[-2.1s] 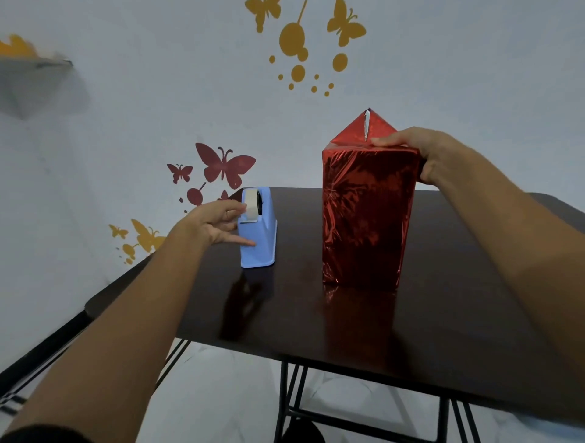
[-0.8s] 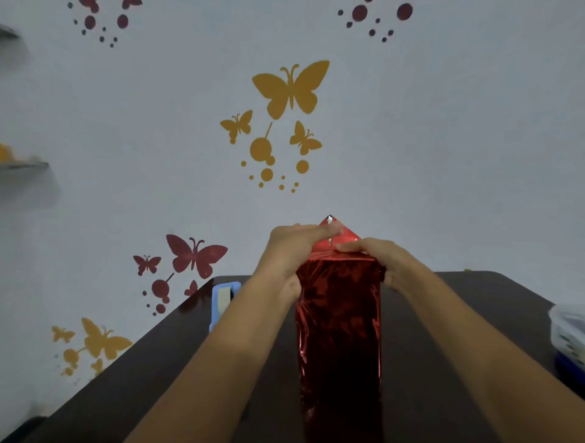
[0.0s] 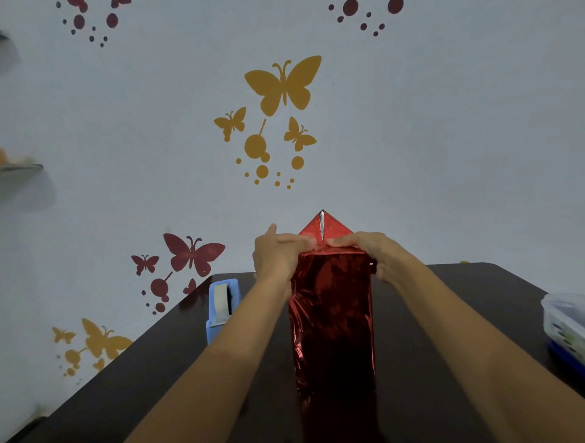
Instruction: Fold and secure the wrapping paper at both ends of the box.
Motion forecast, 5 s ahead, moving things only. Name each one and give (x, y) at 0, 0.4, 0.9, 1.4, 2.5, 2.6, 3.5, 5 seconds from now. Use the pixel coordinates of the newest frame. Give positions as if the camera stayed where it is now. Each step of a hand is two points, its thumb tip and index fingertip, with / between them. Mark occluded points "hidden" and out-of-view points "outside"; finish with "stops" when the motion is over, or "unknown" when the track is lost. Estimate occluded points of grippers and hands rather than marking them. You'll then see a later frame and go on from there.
blue tape dispenser: (221, 312) (221, 312) (221, 312) (221, 312) (214, 331) (215, 330) (220, 337) (220, 337)
piece of clear tape: hidden hidden hidden hidden (200, 326) (201, 330) (317, 218) (347, 244)
left hand: (319, 240)/(317, 233) (318, 242)/(285, 242) (309, 242)/(294, 244) (212, 305)/(211, 317) (198, 332)/(201, 335) (201, 336)/(200, 340) (319, 215)/(322, 217) (355, 238)/(309, 201)
right hand: (324, 243)/(334, 247) (322, 245)/(332, 248) (324, 241)/(331, 247) (262, 306)/(260, 296) (211, 335)/(222, 321) (211, 336)/(223, 320) (322, 255)/(383, 193) (325, 270)/(365, 209)

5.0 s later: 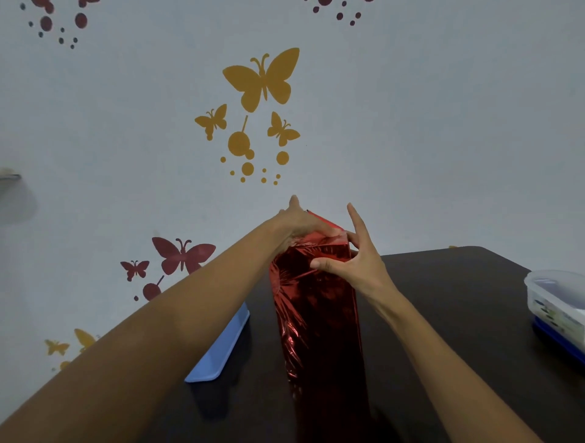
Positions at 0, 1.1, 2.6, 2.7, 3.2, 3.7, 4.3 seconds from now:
left hand: (339, 230)/(293, 196) (314, 296)/(286, 268) (319, 242)/(313, 214) (323, 234)/(316, 216) (311, 213)/(312, 218) (322, 232)/(321, 226) (316, 242)/(318, 241)
right hand: (309, 263)/(346, 200) (327, 242)/(362, 213) (329, 274)/(327, 237) (331, 269)/(333, 236) (329, 270)/(328, 235) (332, 269)/(334, 226) (311, 241)/(322, 246)

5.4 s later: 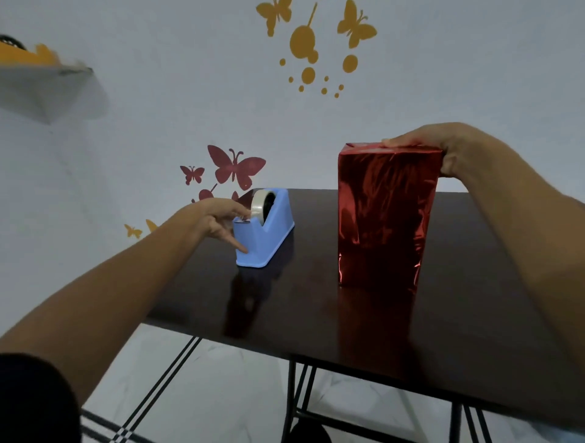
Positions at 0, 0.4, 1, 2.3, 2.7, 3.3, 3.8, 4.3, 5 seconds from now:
piece of clear tape: hidden (253, 210) (252, 228) (400, 100) (379, 79) (400, 70) (354, 25) (339, 53) (334, 65)
left hand: (253, 220)/(248, 223) (254, 212)/(255, 218) (258, 231)/(256, 231) (361, 125)/(386, 99) (346, 77)/(353, 41) (396, 78)/(392, 49) (352, 32)/(347, 12) (394, 120)/(316, 34) (383, 141)/(333, 69)
right hand: (378, 149)/(385, 154) (379, 148)/(386, 153) (379, 145)/(384, 151) (410, 73)/(392, 105) (388, 93)/(389, 93) (395, 68)/(388, 77) (418, 26)/(404, 44) (383, 125)/(399, 113) (394, 114)/(388, 137)

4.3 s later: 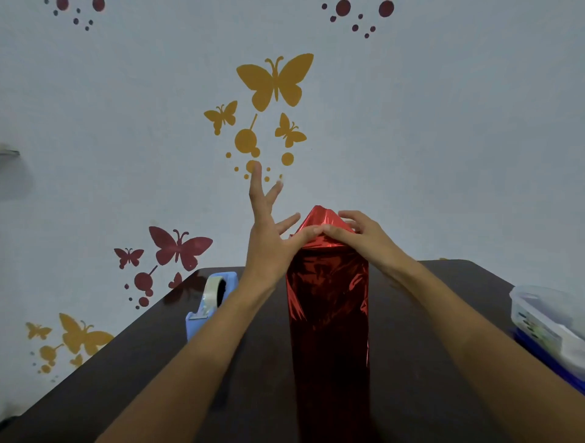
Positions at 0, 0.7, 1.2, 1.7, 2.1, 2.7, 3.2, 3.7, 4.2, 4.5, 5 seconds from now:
blue tape dispenser: (209, 306) (209, 306) (209, 306) (209, 306) (209, 306) (209, 306) (209, 306) (209, 306) (211, 321) stops
piece of clear tape: (280, 178) (275, 176) (304, 205) (331, 233) (331, 238) (328, 236) (329, 238) (329, 238) hidden hidden hidden
left hand: (329, 224)/(260, 160) (322, 233)/(275, 175) (324, 216)/(309, 211) (331, 230)/(303, 215) (338, 236)/(294, 205) (333, 230)/(305, 226) (322, 211)/(318, 211) (315, 207)/(321, 216) (199, 303)/(194, 323) (207, 310)/(204, 312) (207, 306)/(205, 310)
right hand: (320, 224)/(331, 210) (328, 214)/(326, 229) (324, 236)/(333, 239) (328, 235)/(335, 238) (329, 233)/(336, 240) (334, 230)/(335, 239) (336, 231)/(350, 218) (339, 219)/(337, 226) (214, 316)/(221, 304) (201, 324)/(211, 314) (205, 324)/(217, 308)

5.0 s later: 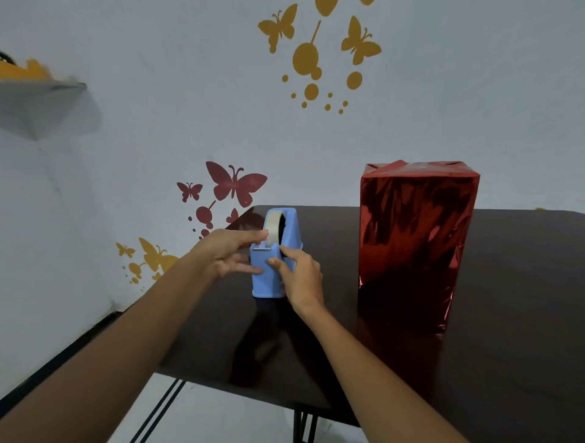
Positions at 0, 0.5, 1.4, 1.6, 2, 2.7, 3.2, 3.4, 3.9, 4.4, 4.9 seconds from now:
blue tape dispenser: (276, 252) (278, 252) (276, 252) (310, 226) stops
piece of clear tape: hidden (266, 247) (261, 270) (291, 203) (406, 154) (401, 166) (417, 164) (413, 165) (407, 166) (403, 166) hidden
left hand: (270, 239)/(267, 242) (263, 243)/(261, 250) (262, 272)/(260, 273) (291, 205)/(293, 202) (415, 138)/(413, 147) (400, 147)/(393, 138) (424, 148)/(418, 148) (412, 147)/(410, 155) (403, 166)/(398, 162) (418, 159)/(361, 156) (382, 153)/(373, 167)
right hand: (268, 256)/(278, 243) (269, 255)/(279, 242) (275, 262)/(281, 240) (308, 203)/(304, 160) (418, 167)/(434, 141) (405, 171)/(438, 122) (418, 172)/(443, 125) (412, 171)/(443, 124) (405, 171)/(447, 122) (403, 171)/(444, 125) (412, 172)/(450, 126)

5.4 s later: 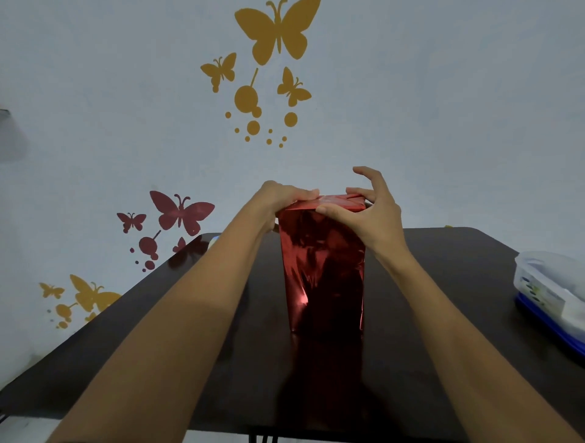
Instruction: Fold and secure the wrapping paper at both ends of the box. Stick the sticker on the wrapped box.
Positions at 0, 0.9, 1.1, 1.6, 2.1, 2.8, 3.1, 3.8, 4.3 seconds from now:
box wrapped in red foil: (324, 267) (325, 258) (336, 260) (337, 283) (334, 284) stops
left hand: (323, 192)/(307, 201) (320, 248)/(301, 228) (306, 219)/(314, 243) (296, 254)/(327, 271) (299, 254)/(325, 266) (373, 214)/(378, 206) outside/(560, 279) outside outside
right hand: (316, 206)/(349, 166) (350, 222)/(358, 198) (360, 236)/(345, 231) (368, 258)/(341, 273) (367, 254)/(339, 268) (483, 207)/(476, 195) outside outside outside

